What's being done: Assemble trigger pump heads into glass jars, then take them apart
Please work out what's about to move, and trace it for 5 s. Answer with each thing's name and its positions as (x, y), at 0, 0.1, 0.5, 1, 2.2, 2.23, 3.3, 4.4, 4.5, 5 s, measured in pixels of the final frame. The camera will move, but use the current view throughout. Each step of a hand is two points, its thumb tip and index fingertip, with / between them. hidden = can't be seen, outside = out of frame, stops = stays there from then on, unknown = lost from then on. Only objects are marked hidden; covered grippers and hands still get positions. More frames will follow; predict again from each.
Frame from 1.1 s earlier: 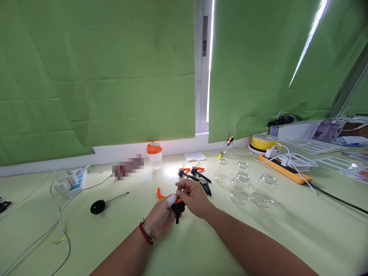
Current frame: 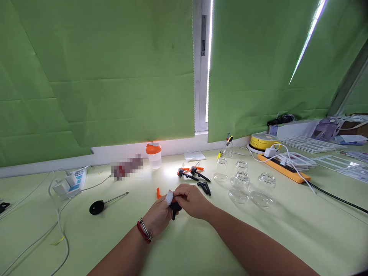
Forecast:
black pump head with orange trigger and metal tube: (175, 206) (174, 204) (175, 204) (172, 198) (162, 188) (161, 188) (161, 190) (161, 190) (161, 189) (162, 184)
black plastic handle: (202, 187) (202, 187) (202, 187) hidden (177, 197) stops
left hand: (174, 190)/(179, 202) (172, 189)/(178, 198) (179, 195)/(184, 194) (179, 197)/(177, 188) (168, 186)/(166, 183) (168, 186)/(167, 183) (172, 196)/(168, 186) (171, 195)/(167, 186) (169, 194)/(164, 183) (175, 198)/(163, 175)
right hand: (177, 200)/(169, 201) (175, 207)/(169, 204) (180, 206)/(174, 207) (188, 185)/(182, 183) (181, 201)/(182, 200) (181, 201)/(182, 200) (179, 200)/(175, 199) (180, 200)/(171, 197) (179, 200)/(170, 197) (173, 196)/(168, 193)

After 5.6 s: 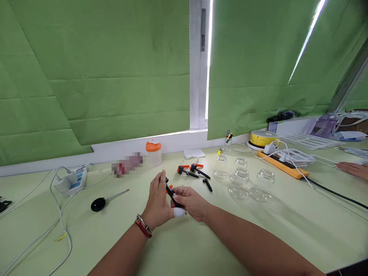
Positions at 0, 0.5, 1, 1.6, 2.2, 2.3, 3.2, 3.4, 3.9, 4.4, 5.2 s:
left hand: (177, 207)/(165, 171) (174, 205)/(172, 174) (171, 204)/(173, 176) (173, 206)/(173, 175) (173, 204)/(172, 175) (173, 204)/(173, 175) (174, 204)/(175, 176) (174, 205)/(174, 176) (174, 203)/(173, 176) (176, 204)/(173, 176) (173, 208)/(177, 179)

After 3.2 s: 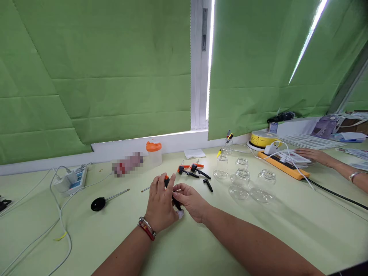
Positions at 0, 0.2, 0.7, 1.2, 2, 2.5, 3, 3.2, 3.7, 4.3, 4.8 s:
black pump head with orange trigger and metal tube: (167, 182) (166, 182) (167, 181) (166, 181) (169, 183) (172, 184) (170, 183) (169, 182) (172, 185) (176, 190) (175, 190)
black plastic handle: (177, 203) (176, 204) (177, 203) (177, 203) (177, 205) (178, 208) (178, 206) (177, 205) (178, 204) (184, 212) (185, 213)
left hand: (175, 204)/(175, 176) (175, 205)/(175, 175) (175, 203)/(174, 176) (177, 204)/(174, 176) (174, 208)/(177, 179) (180, 214)/(181, 180) (180, 214)/(179, 179) (180, 213)/(177, 177) (183, 213)/(174, 174) (187, 219)/(181, 179) (191, 218)/(182, 180)
right hand: (173, 193)/(173, 191) (172, 194)/(173, 190) (173, 192)/(173, 193) (173, 192)/(175, 191) (174, 197)/(174, 194) (176, 190)/(173, 194) (178, 189)/(178, 193) (177, 189)/(178, 192) (184, 178)/(182, 178) (173, 193)/(170, 190) (172, 195)/(170, 190)

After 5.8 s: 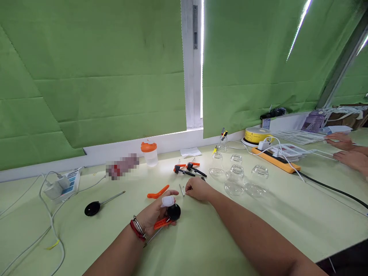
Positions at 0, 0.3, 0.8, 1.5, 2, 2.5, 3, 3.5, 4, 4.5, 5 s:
small silver screw: (186, 194) (176, 194) (172, 201) hidden hidden hidden hidden hidden hidden hidden hidden
left hand: (174, 198)/(179, 194) (173, 195)/(178, 194) (174, 197)/(179, 199) (175, 199)/(180, 200) (175, 200)/(180, 200) (175, 201)/(179, 201) (174, 200)/(179, 201) (172, 196)/(179, 200) (172, 194)/(178, 201) stops
right hand: (188, 193)/(188, 194) (179, 194)/(179, 194) (177, 207)/(173, 203) (177, 213)/(175, 205) (178, 213)/(175, 206) (177, 217)/(178, 205) (175, 217)/(176, 206) (175, 215)/(178, 203) stops

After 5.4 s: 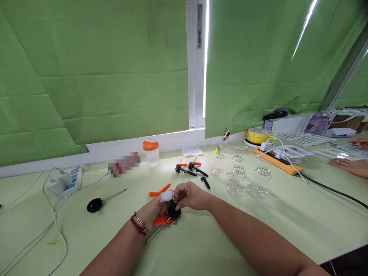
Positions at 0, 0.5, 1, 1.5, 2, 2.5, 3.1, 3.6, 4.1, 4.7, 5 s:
black pump head with orange trigger and metal tube: (174, 210) (174, 210) (175, 211) (174, 211) (174, 211) (174, 212) (175, 212) (174, 208) (171, 197) stops
left hand: (174, 192)/(179, 200) (174, 192)/(179, 205) (174, 192)/(179, 200) (175, 192)/(179, 199) (175, 193)/(180, 200) (175, 195)/(179, 201) (176, 195)/(180, 199) (181, 202)/(182, 192) (183, 210)/(176, 182) (183, 208)/(176, 183) (183, 207)/(175, 184)
right hand: (177, 212)/(179, 201) (176, 212)/(177, 202) (178, 209)/(178, 202) (179, 211)/(178, 203) (178, 211)/(178, 203) (179, 210)/(177, 203) (180, 209)/(176, 204) (180, 206)/(176, 201) (180, 202)/(175, 194) (179, 202)/(178, 197) (178, 200)/(177, 197)

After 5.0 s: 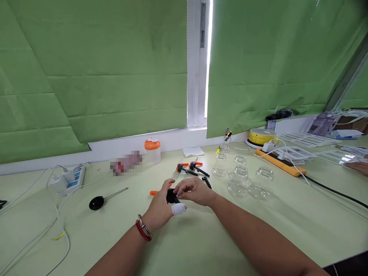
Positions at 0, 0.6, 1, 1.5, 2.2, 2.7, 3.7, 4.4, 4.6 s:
black pump head with orange trigger and metal tube: (171, 196) (171, 196) (172, 196) (171, 195) (166, 184) (174, 159) (165, 171) stops
black plastic handle: (177, 202) (177, 202) (177, 202) (178, 203) (176, 199) (182, 171) hidden (176, 175) (176, 175)
orange trigger lever: (155, 193) (155, 193) (155, 193) (155, 193) (155, 193) (155, 193) (158, 188) (165, 201) (175, 199)
left hand: (184, 206)/(177, 182) (183, 207)/(177, 183) (184, 207)/(176, 183) (184, 208)/(176, 182) (182, 205)/(172, 177) (162, 185)/(155, 172) (151, 186)/(152, 183) (131, 188)/(133, 185) (116, 193)/(114, 191)
right hand: (179, 199)/(178, 196) (180, 198)/(178, 199) (179, 199)/(178, 198) (180, 199)/(179, 198) (176, 198)/(176, 202) (182, 174)/(182, 179) (177, 177)/(175, 178) (175, 207)/(171, 205) (181, 206)/(179, 201)

